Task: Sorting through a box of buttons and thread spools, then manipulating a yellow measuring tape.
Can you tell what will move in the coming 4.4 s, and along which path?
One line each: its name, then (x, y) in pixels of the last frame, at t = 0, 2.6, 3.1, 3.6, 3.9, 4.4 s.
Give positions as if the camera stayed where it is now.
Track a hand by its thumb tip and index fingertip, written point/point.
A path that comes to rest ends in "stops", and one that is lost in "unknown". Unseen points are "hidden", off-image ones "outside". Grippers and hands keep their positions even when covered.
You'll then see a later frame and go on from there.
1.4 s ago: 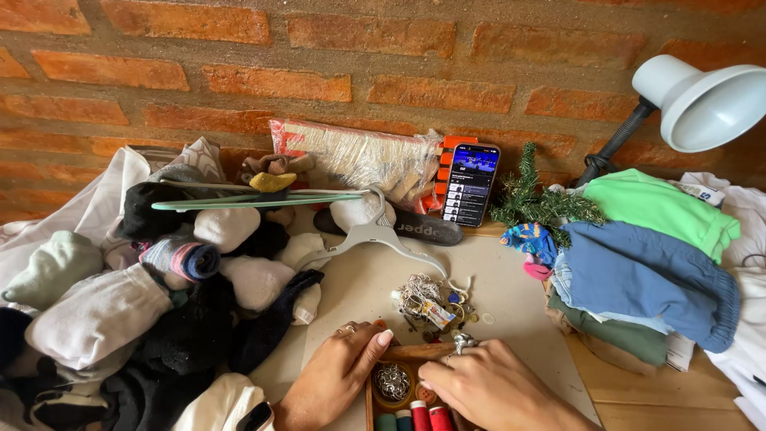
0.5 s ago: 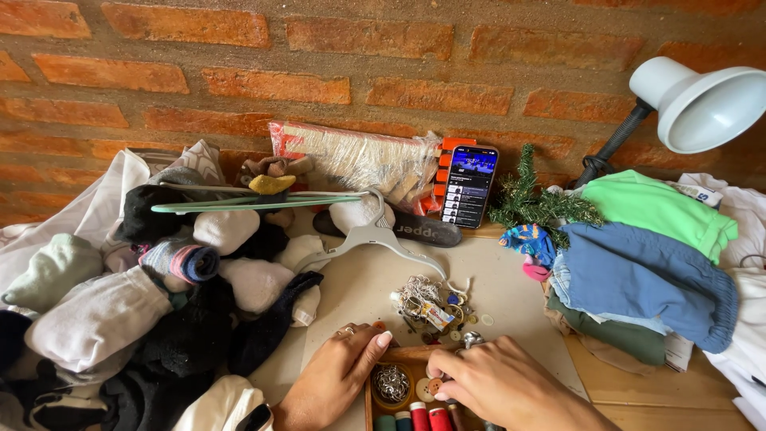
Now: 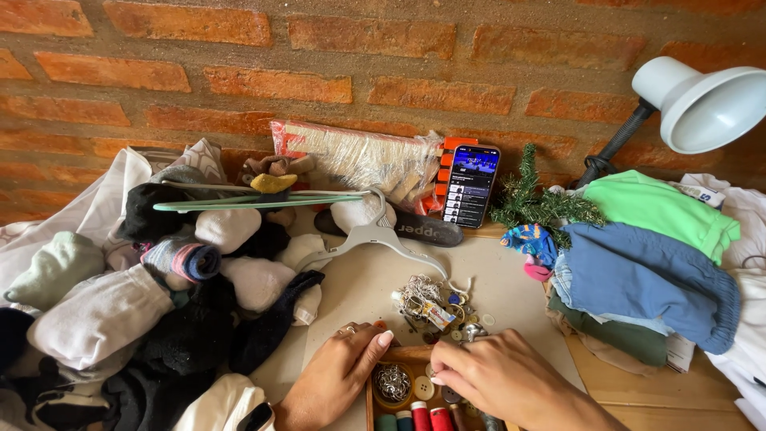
wooden sewing box: (431, 393) hidden outside (525, 424) (525, 430) outside
pile of mixed buttons and trinkets: (433, 306) (433, 306) (433, 306) (460, 302) (424, 286) (438, 290)
right hand: (438, 372)/(443, 366) (637, 395)/(618, 377) outside/(561, 405) (581, 428)/(555, 407) (585, 413)/(555, 400) (573, 411)/(583, 430)

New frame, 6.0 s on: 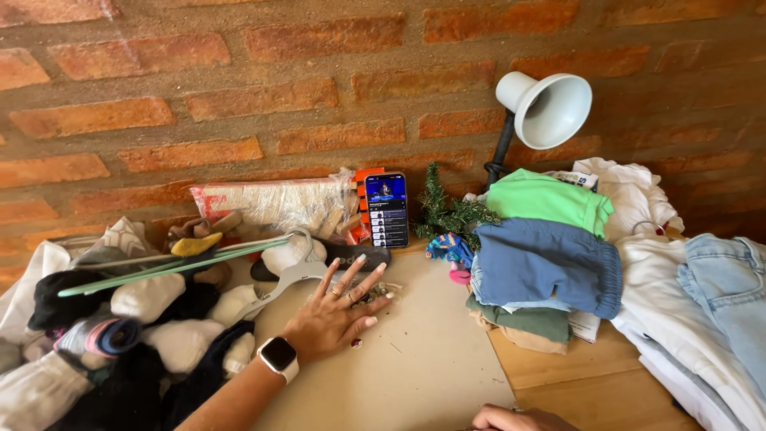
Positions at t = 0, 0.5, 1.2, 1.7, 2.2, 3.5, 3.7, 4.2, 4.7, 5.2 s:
pile of mixed buttons and trinkets: (369, 295) (361, 302) (331, 311) stops
left hand: (375, 325)/(395, 299) (352, 356)/(371, 318) (308, 397)/(317, 339) (306, 417)/(299, 381) (313, 418)/(300, 388) outside outside outside outside outside

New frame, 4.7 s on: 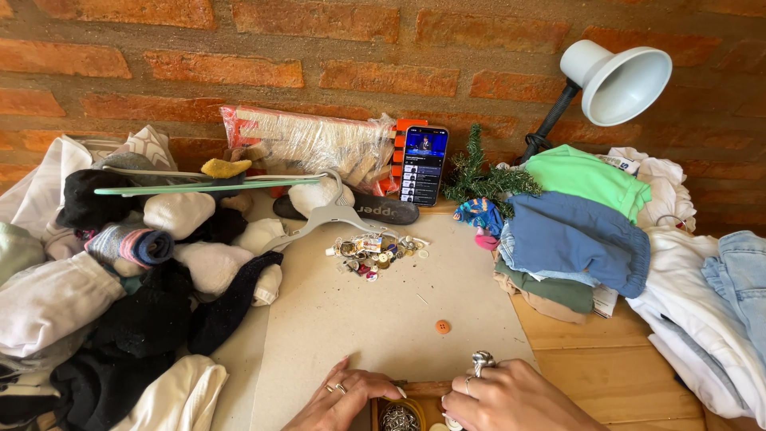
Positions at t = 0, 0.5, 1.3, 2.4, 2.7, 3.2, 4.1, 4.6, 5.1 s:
wooden sewing box: (431, 409) (445, 410) (446, 409) (438, 409) (443, 408) (443, 409) (444, 413) stops
glossy amber button: hidden (464, 351) (445, 323) stops
white button: (456, 413) (456, 413) (456, 413) (463, 360) (465, 347) (458, 330) stops
right hand: (454, 415)/(465, 412) (468, 352)/(463, 349) (460, 324)/(451, 316) (466, 412)/(482, 417) (475, 350)/(470, 348) (470, 327)/(465, 322) (469, 331)/(463, 320) (469, 343)/(464, 337) (472, 429)/(475, 419)

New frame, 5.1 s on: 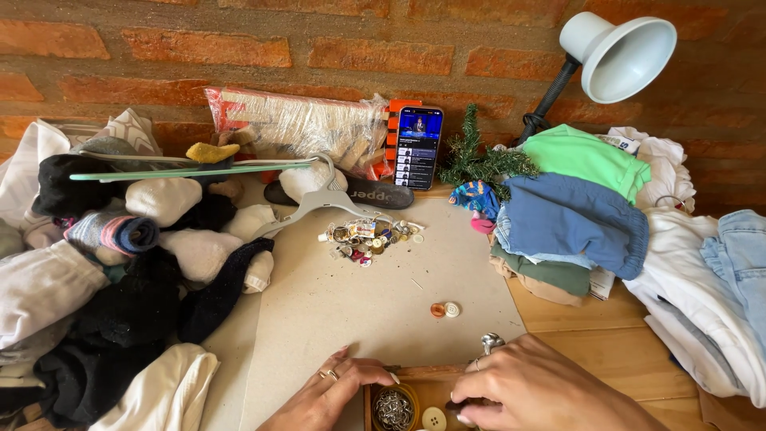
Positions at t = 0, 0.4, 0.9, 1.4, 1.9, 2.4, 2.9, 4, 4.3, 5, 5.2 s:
dark brown button: (460, 411) (458, 359) (474, 311) stops
bunch of olive buttons: (476, 409) (476, 409) (476, 409) (476, 409) (472, 418) (498, 295) (489, 300) stops
pink button: (463, 390) (463, 390) (463, 390) (463, 390) (463, 390) (463, 390) (463, 390) (459, 388) (453, 319) (431, 316) (433, 322)
right hand: (466, 412)/(469, 402) (467, 359)/(471, 362) (480, 310)/(483, 319) (474, 369)/(475, 373) (487, 428)/(480, 408) (508, 301)/(507, 302) (503, 319)/(503, 319) (469, 387)/(468, 387) (456, 322)/(452, 323) (454, 319)/(424, 304) (459, 318)/(428, 318)

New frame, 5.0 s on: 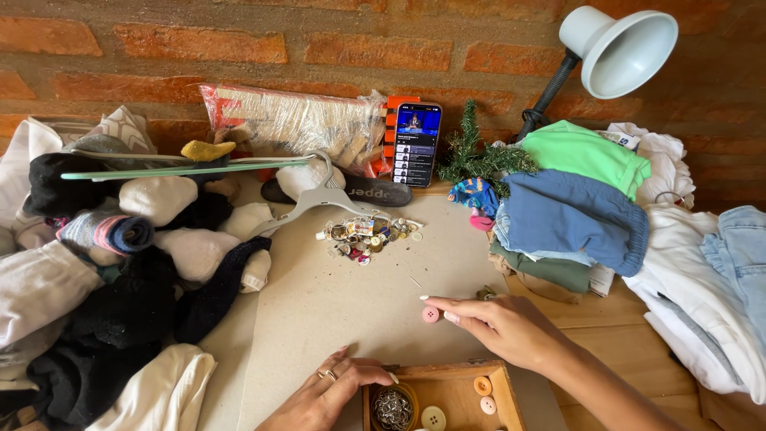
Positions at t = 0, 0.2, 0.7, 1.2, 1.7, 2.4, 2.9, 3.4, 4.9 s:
large cream button: (433, 418) (433, 418) (433, 418) (433, 418) (433, 418) (433, 418) (445, 421) (439, 293) (438, 294)
right hand: (454, 317)/(423, 302) (459, 316)/(427, 316) (468, 307)/(440, 297) (477, 312)/(429, 316) (484, 324)/(419, 313) (459, 387)/(445, 385) (446, 417)/(451, 404) (452, 292)/(451, 298) (488, 394)/(492, 389)

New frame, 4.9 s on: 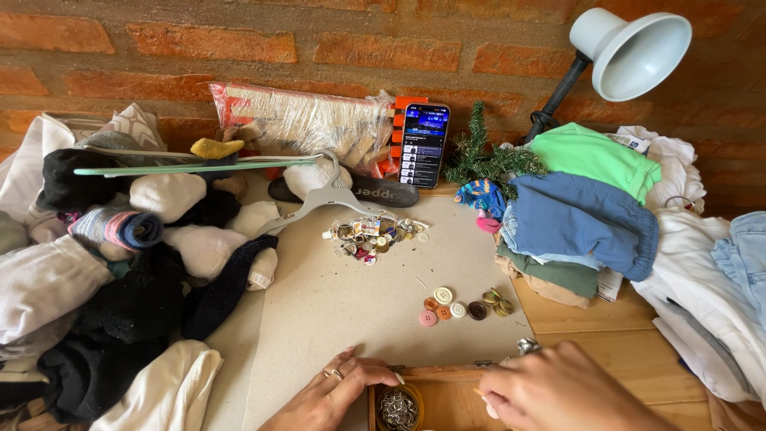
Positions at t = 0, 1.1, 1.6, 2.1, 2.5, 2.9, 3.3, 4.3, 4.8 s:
wooden sewing box: (445, 401) (445, 403) (447, 401) (447, 399) (447, 400) (444, 402) (449, 388) (449, 369) (447, 368)
left hand: outside/(393, 380) (378, 430)/(394, 382) outside/(395, 380) outside/(396, 379) outside/(395, 379) (383, 429)/(392, 378) outside/(404, 370) (392, 417)/(397, 352) (391, 409)/(396, 353)
right hand: (492, 397)/(497, 392) (484, 399)/(509, 393) (510, 395)/(505, 389) (507, 394)/(505, 389) (503, 394)/(503, 389) (511, 387)/(502, 384) (497, 386)/(499, 371) (498, 367)/(508, 349) (507, 351)/(508, 348)

